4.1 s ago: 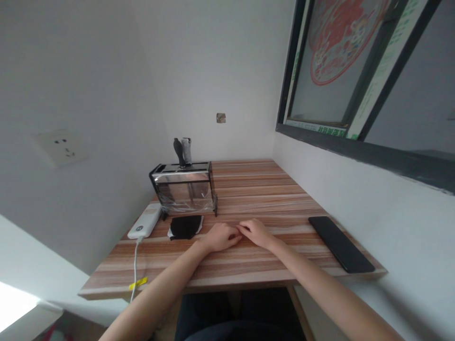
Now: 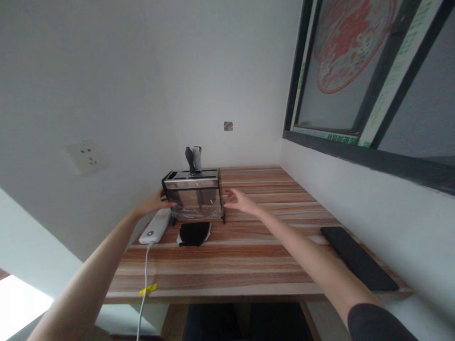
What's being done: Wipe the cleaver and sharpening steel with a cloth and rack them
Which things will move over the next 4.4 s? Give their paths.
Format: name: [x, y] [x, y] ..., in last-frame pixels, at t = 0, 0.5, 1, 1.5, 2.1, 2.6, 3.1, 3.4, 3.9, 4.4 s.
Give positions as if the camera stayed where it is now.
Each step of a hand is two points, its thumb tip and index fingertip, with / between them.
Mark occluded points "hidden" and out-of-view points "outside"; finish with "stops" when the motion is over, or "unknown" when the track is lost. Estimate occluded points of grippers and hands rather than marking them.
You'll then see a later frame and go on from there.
metal knife rack with black frame: [195, 196] [195, 195] [195, 195] [210, 187] [237, 189] [245, 191] stops
sharpening steel with black handle: [192, 171] [193, 171] [193, 171] [208, 161] [235, 163] [245, 166] stops
left hand: [176, 203]/[177, 188] [175, 204]/[183, 193] [176, 203]/[183, 194] [190, 192]/[196, 185] [219, 193]/[220, 183] [226, 194]/[226, 184] [225, 196]/[225, 186] [220, 198]/[220, 185] [192, 219]/[196, 215] [188, 228]/[187, 225]
right hand: [225, 206]/[225, 192] [216, 203]/[214, 183] [216, 201]/[216, 184] [232, 192]/[229, 177] [261, 192]/[254, 177] [268, 195]/[261, 182] [267, 198]/[260, 184] [266, 197]/[261, 185] [247, 221]/[245, 223] [206, 226]/[209, 224]

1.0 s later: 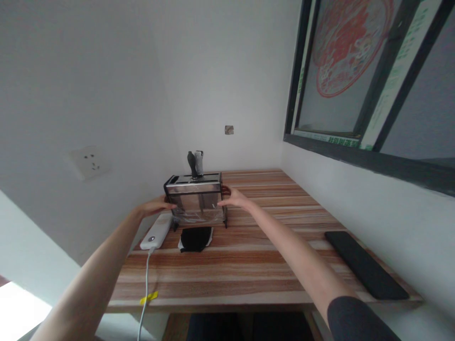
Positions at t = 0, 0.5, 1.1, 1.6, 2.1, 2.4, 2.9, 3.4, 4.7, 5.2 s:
metal knife rack with black frame: [196, 200] [211, 192] [239, 194] [246, 196] stops
black and white cloth: [196, 239] [196, 239] [196, 239] [196, 239] [196, 239] [196, 239] [196, 239] [195, 240] [261, 248] [260, 251]
sharpening steel with black handle: [194, 175] [210, 165] [236, 167] [246, 170] stops
left hand: [177, 208]/[184, 199] [191, 197]/[197, 190] [220, 198]/[221, 187] [227, 198]/[227, 189] [226, 201]/[226, 190] [221, 203]/[221, 189] [193, 224]/[197, 220] [189, 234]/[188, 231] [248, 245]/[253, 238] [246, 243]/[251, 239]
right hand: [218, 205]/[217, 188] [233, 196]/[230, 181] [262, 196]/[255, 182] [269, 200]/[262, 186] [269, 202]/[262, 188] [268, 202]/[262, 189] [248, 227]/[247, 228] [207, 231]/[210, 229] [272, 239]/[269, 228] [272, 242]/[266, 237]

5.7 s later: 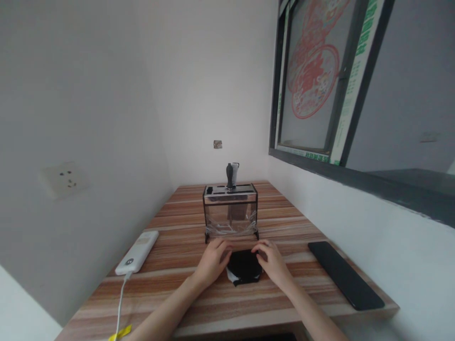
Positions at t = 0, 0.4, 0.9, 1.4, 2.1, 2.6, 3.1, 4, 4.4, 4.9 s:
sharpening steel with black handle: [230, 187] [230, 187] [230, 186] [229, 186] [230, 171] [224, 143] [213, 149] [255, 239] [252, 244] [268, 254]
left hand: [229, 252]/[235, 249] [228, 211]/[234, 210] [232, 176]/[225, 174] [235, 178]/[227, 178] [231, 155]/[226, 157] [224, 115]/[218, 116] [212, 109]/[206, 119] [212, 245]/[212, 247] [227, 290]/[232, 292] [247, 305]/[249, 300]

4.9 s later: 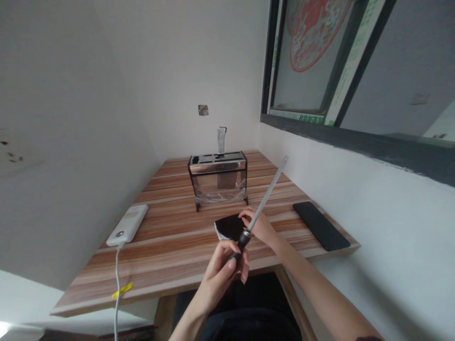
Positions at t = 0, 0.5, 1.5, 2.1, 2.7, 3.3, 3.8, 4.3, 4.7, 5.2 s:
black and white cloth: [230, 227] [228, 230] [233, 217] [229, 224] [227, 229] [225, 234] [233, 236] [231, 239] [230, 242] [233, 245]
sharpening steel with black handle: [256, 216] [243, 226] [224, 233] [224, 232] [227, 233] [234, 218] [234, 232] [230, 232] [240, 220] [245, 223]
left hand: [235, 259]/[238, 255] [244, 286]/[245, 264] [227, 264]/[227, 274] [231, 259]/[234, 262] [231, 260]/[232, 265] [232, 264]/[233, 258] [235, 264]/[237, 264] [234, 261]/[237, 264] [234, 268]/[236, 264] [236, 272]/[239, 270]
right hand: [244, 218]/[239, 219] [231, 244]/[225, 228] [238, 221]/[231, 215] [233, 229]/[238, 221] unknown

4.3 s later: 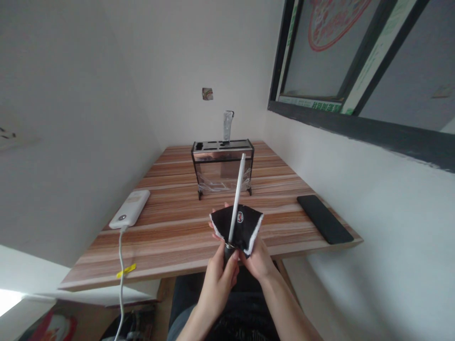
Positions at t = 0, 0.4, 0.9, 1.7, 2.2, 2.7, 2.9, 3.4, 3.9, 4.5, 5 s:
black and white cloth: [235, 229] [234, 232] [237, 234] [261, 217] [286, 212] [271, 214] [257, 220] [237, 229] [248, 222] [281, 205] [251, 221]
sharpening steel with black handle: [233, 222] [243, 210] [248, 214] [249, 241] [258, 247] [254, 236] [250, 232] [251, 210] [242, 234] [253, 235] [245, 232]
left hand: [237, 249]/[238, 252] [236, 256]/[237, 252] [238, 260]/[241, 258] [240, 270]/[241, 272] [241, 279]/[242, 278] [240, 264]/[241, 264] [239, 255]/[240, 253] [231, 248]/[233, 244] [233, 255]/[234, 253] [231, 265]/[232, 262] [231, 256]/[232, 253]

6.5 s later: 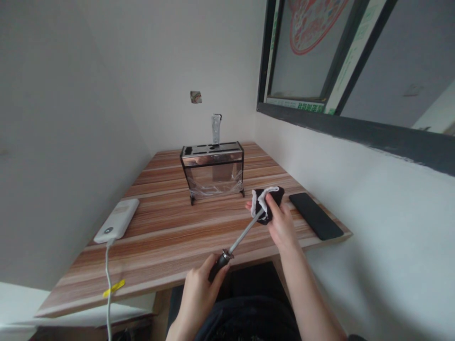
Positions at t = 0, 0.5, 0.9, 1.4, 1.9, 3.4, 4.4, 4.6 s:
black and white cloth: [266, 203] [267, 199] [238, 218] [221, 235] [228, 230] [240, 219] [234, 224] [250, 210]
sharpening steel with black handle: [244, 234] [244, 232] [233, 231] [234, 213] [241, 209] [235, 230] [233, 232] [240, 232]
left hand: [224, 265]/[228, 260] [225, 265]/[227, 262] [223, 258]/[223, 259] [221, 255]/[223, 249] [223, 257]/[223, 257] [226, 258]/[227, 259] [226, 258]/[227, 261] [228, 263]/[230, 262]
right hand: [266, 195]/[260, 195] [270, 189]/[262, 189] [237, 209]/[228, 211] [218, 234]/[211, 231] [225, 224]/[218, 226] [239, 210]/[230, 212] [232, 217]/[224, 221] [249, 203]/[243, 205]

